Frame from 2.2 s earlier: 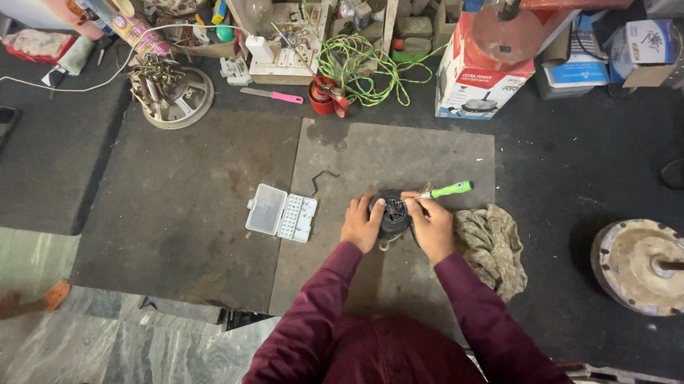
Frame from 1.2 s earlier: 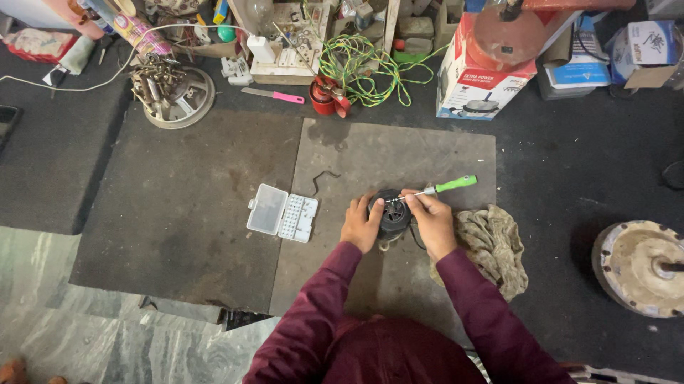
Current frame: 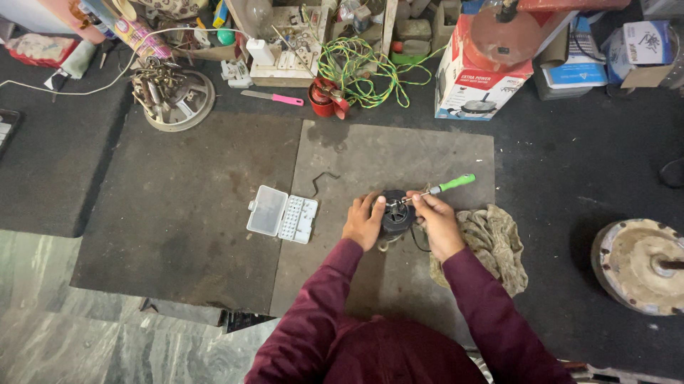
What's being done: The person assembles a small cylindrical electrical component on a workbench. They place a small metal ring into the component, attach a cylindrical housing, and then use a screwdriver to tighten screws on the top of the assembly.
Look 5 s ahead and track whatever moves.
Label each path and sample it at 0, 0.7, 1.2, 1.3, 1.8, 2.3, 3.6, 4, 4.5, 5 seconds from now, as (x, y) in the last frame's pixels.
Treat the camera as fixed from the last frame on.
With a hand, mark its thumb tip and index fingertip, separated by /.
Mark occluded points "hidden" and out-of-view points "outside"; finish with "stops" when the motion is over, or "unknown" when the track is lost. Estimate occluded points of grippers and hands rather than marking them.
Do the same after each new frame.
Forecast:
green-handled screwdriver: (439, 189) (441, 189) (431, 187) (427, 187) (418, 186) (423, 186) (427, 196) stops
black cylindrical motor with wires: (394, 212) (392, 210) (385, 210) (382, 211) (376, 214) (379, 212) (375, 210) (379, 215) stops
left hand: (382, 200)/(378, 191) (389, 211)/(375, 190) (375, 202)/(373, 196) (372, 201)/(370, 197) (362, 200)/(355, 197) (370, 202)/(368, 200) (364, 205)/(358, 200) (371, 211)/(365, 203) stops
right hand: (417, 199)/(408, 196) (417, 199)/(408, 196) (407, 200)/(399, 198) (404, 200)/(396, 198) (396, 202)/(387, 199) (401, 200)/(391, 199) (397, 204)/(396, 195) (396, 205)/(395, 199) stops

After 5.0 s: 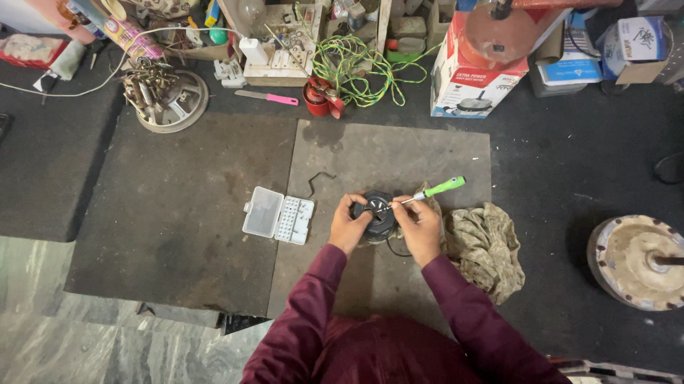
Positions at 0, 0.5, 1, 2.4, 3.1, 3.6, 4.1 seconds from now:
green-handled screwdriver: (426, 193) (427, 193) (447, 195) (358, 241) (385, 239) (445, 230) (412, 205)
black cylindrical motor with wires: (377, 213) (376, 214) (376, 214) (350, 240) (353, 222) (365, 232) (374, 229)
left hand: (370, 213)/(365, 203) (368, 217)/(363, 205) (369, 214)/(363, 196) (339, 251)/(326, 225) (337, 236)/(331, 222) (362, 254)/(348, 227) (406, 274)/(405, 255)
right hand: (396, 206)/(395, 200) (396, 207)/(394, 201) (428, 210)/(421, 204) (385, 251)/(381, 245) (428, 246)/(421, 242) (443, 227)/(443, 227) (419, 254)/(415, 246)

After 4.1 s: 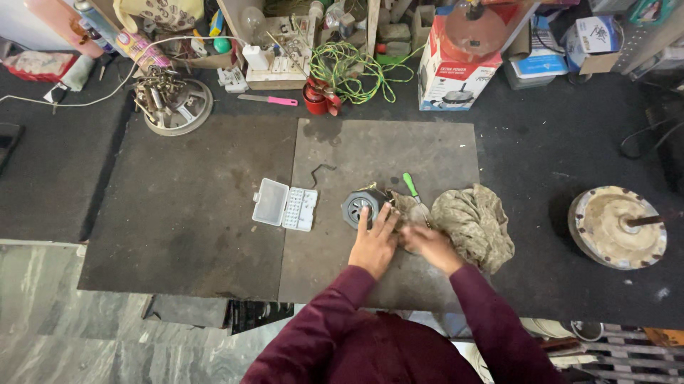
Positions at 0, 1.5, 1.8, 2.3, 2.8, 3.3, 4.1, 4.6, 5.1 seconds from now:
black cylindrical motor with wires: (364, 209) (355, 197) stops
left hand: (395, 246)/(394, 230) (380, 189)/(387, 191) (380, 186)/(382, 185) (379, 190)/(383, 182) (378, 188)/(381, 186) (371, 186)/(374, 186) (379, 192)/(382, 193) (383, 197)/(385, 197) (391, 203)/(391, 204)
right hand: (407, 231)/(403, 226) (387, 181)/(384, 176) (387, 180)/(385, 180) (387, 181)/(384, 182) (382, 184)/(380, 182) (392, 183)/(387, 191) (388, 190)/(384, 184) (388, 194)/(383, 187) (390, 188)/(395, 189)

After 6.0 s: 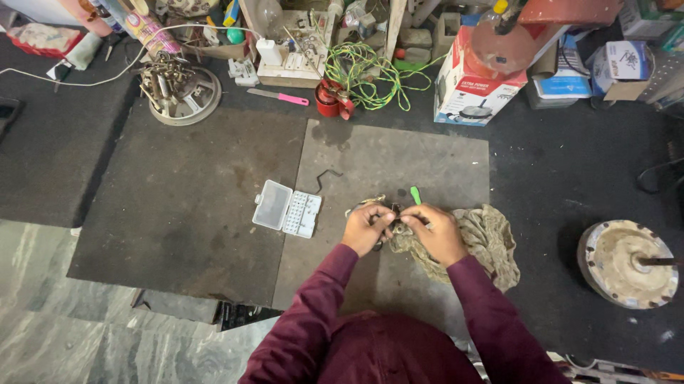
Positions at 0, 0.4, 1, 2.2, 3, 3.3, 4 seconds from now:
black cylindrical motor with wires: (369, 217) (369, 217) (369, 217) (369, 217) (367, 226) (375, 228) (385, 216)
left hand: (391, 217)/(392, 218) (390, 216)/(391, 217) (393, 219)/(393, 221) (390, 232)/(390, 224) (366, 251)/(349, 211) (378, 253)/(353, 210) (386, 247)/(350, 205)
right hand: (405, 220)/(406, 213) (406, 215)/(408, 217) (400, 216)/(398, 205) (401, 213)/(406, 213) (374, 248)/(365, 204) (378, 250)/(379, 204) (389, 241)/(401, 190)

